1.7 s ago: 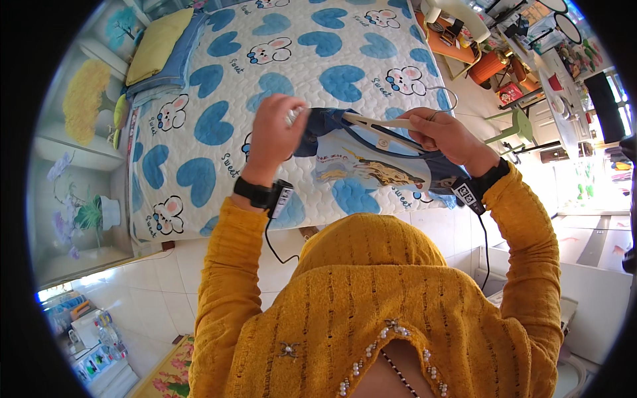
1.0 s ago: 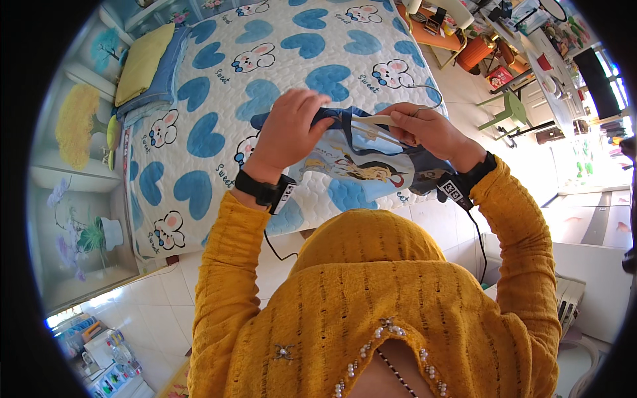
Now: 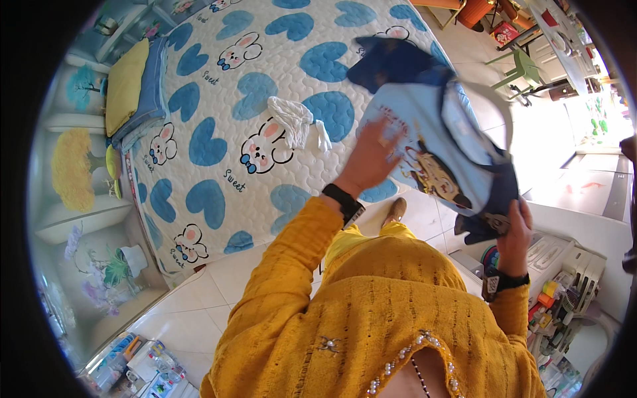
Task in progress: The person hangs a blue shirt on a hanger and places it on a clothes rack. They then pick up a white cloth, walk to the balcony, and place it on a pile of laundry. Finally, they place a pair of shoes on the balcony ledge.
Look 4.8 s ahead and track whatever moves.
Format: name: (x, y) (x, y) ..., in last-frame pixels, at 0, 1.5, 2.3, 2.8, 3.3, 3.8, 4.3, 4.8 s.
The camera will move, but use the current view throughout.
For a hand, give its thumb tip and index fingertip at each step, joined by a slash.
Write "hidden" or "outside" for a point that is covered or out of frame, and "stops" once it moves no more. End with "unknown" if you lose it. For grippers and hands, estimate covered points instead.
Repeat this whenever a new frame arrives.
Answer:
blue cartoon shirt on white hanger: (438, 149) (507, 224) (552, 193) (579, 176) (590, 159) (600, 149) (604, 144) (607, 140)
light blue long-sleeved shirt on blue hanger: hidden (470, 126) (598, 128) (616, 131) (617, 120) (621, 125) (620, 116) (622, 120)
left hand: (397, 157)/(400, 131) (421, 148)/(413, 154) (549, 134)/(546, 128) (579, 117)/(578, 116) (592, 117)/(591, 118) (602, 116)/(601, 117) (605, 115)/(604, 115) (610, 116)/(609, 116)
right hand: (515, 202)/(508, 194) (541, 241)/(538, 238) (576, 217)/(575, 211) (595, 186)/(594, 182) (607, 170)/(605, 167) (613, 157)/(612, 154) (616, 149)/(615, 149) (616, 145)/(616, 144)

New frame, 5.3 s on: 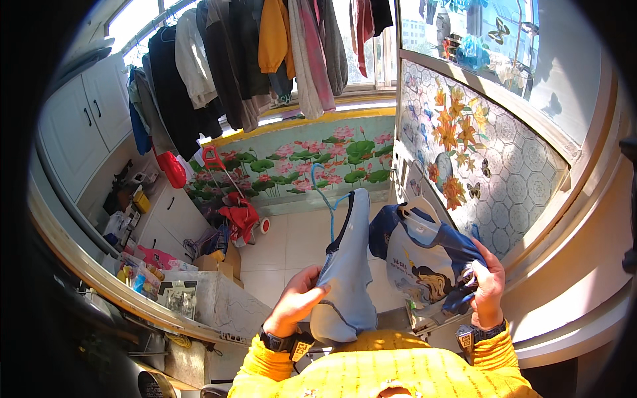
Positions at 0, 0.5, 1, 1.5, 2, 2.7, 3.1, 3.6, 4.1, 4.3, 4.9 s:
blue cartoon shirt on white hanger: (426, 264) (392, 136) (369, 71) (349, 32) (367, 24) (359, 18) (336, 15) (336, 15) hidden hidden hidden
light blue long-sleeved shirt on blue hanger: (345, 274) (329, 118) (336, 65) (326, 55) (321, 49) (322, 49) (328, 51) (344, 56) (344, 39) (346, 32) (360, 29)
left hand: (329, 286)/(332, 273) (334, 101)/(339, 101) (335, 16)/(337, 21) (325, 7)/(324, 10) (320, 12)/(322, 14) (323, 14)/(326, 15) (323, 11)/(324, 13) (343, 4)/(341, 11) (304, 17)/(292, 13) (299, 17)/(286, 13) (297, 22)/(286, 18)
right hand: (474, 263)/(472, 239) (424, 110)/(425, 93) (387, 46)/(385, 37) outside outside outside outside (335, 17)/(339, 14) outside outside outside

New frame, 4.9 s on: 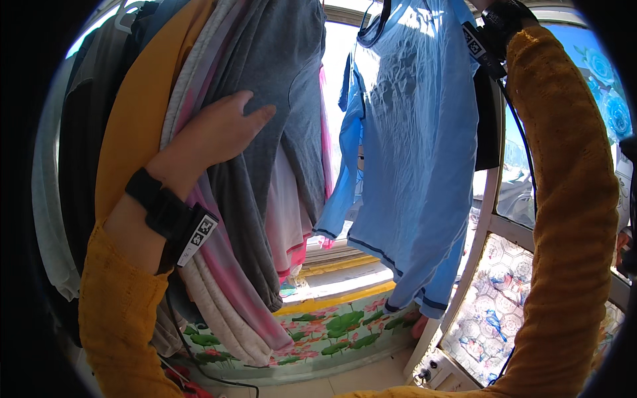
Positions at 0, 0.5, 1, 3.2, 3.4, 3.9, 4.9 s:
light blue long-sleeved shirt on blue hanger: (408, 149) (389, 135) (376, 141) hidden hidden hidden hidden
left hand: (271, 110)/(244, 97) (275, 124)/(253, 108) (332, 189)/(313, 149) unknown
right hand: outside outside outside/(397, 6) unknown

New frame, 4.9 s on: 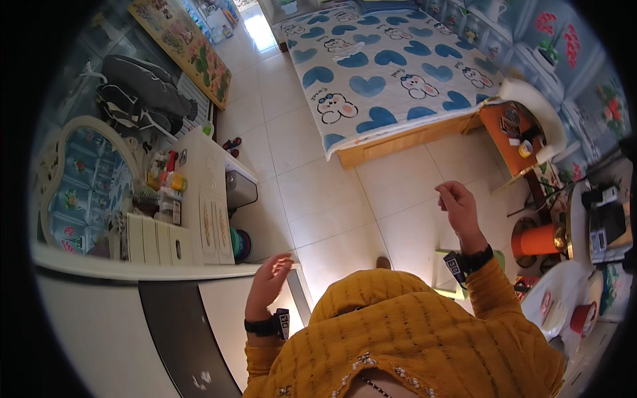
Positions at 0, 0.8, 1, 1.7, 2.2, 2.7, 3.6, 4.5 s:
white cloth with small print: (340, 45) (340, 45) (340, 45) (340, 45) (340, 45) (354, 45) (308, 25) (262, 127)
small white sock: hidden (340, 58) (340, 58) (340, 58) (342, 65) (345, 54) (324, 36) (341, 151)
left hand: (289, 267)/(290, 258) (245, 102)/(247, 102) (260, 79)/(261, 81) (306, 55)/(305, 60) (340, 69)/(338, 72) (340, 61)/(338, 62) (330, 40)/(332, 42) (348, 151)/(352, 153)
right hand: (440, 190)/(436, 192) (332, 77)/(332, 79) (343, 59)/(341, 62) (342, 58)/(341, 61) (336, 56)/(337, 57) (335, 57)/(335, 59) (307, 60)/(310, 61) (260, 196)/(270, 183)

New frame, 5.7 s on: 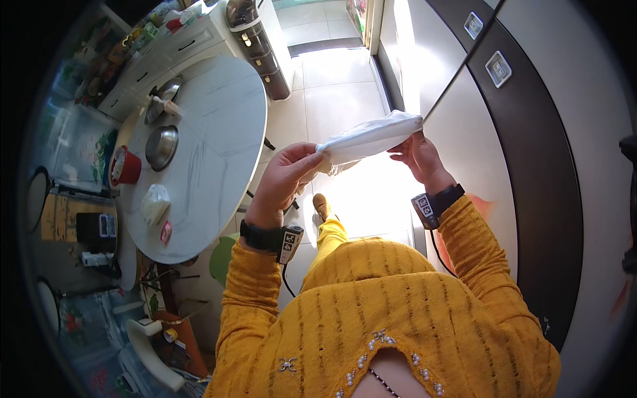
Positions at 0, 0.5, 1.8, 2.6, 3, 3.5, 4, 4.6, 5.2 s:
white cloth with small print: (370, 139) (331, 18) outside outside outside outside outside outside outside
small white sock: (326, 164) (299, 26) hidden outside outside outside hidden hidden hidden
balcony door with floral glass: (360, 18) (360, 18) (360, 18) (360, 18) (360, 18) (360, 18) outside outside outside
left hand: (317, 156)/(324, 155) (309, 17)/(315, 23) outside outside outside outside outside outside outside
right hand: (413, 123)/(394, 136) (394, 27)/(369, 22) outside outside outside outside outside outside outside

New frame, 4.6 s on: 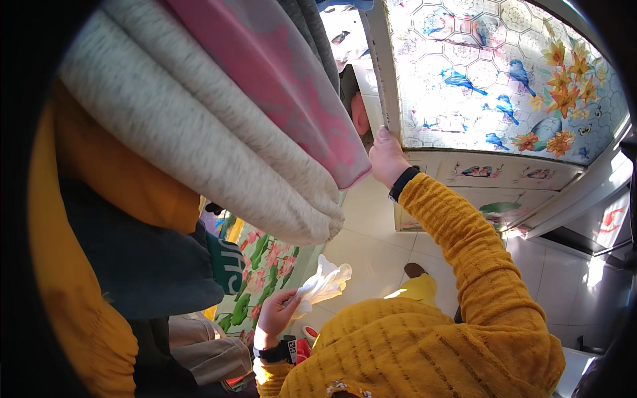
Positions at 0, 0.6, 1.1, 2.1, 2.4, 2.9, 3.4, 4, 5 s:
white cloth with small print: (323, 282) (316, 218) (348, 176) (421, 94) (404, 66) (381, 53) (381, 46) (380, 43) (355, 43)
small white sock: hidden hidden hidden (382, 97) (363, 62) (351, 32) hidden hidden hidden
balcony door with floral glass: (493, 99) (590, 207) (590, 207) (590, 207) (590, 207) (590, 207) hidden hidden hidden
left hand: (298, 299)/(300, 293) (307, 202)/(310, 201) (314, 146)/(316, 146) (383, 94)/(383, 91) (359, 52)/(359, 53) (355, 28)/(347, 30) (372, 64)/(375, 64) (370, 56)/(373, 56) (312, 45)/(307, 36)
right hand: (379, 160)/(383, 150) (324, 200)/(318, 192) (382, 207)/(392, 201) (430, 83)/(427, 87) (405, 62)/(406, 68) (388, 49)/(385, 56) (382, 27)/(378, 30) (373, 27)/(370, 31) (384, 32)/(386, 32)

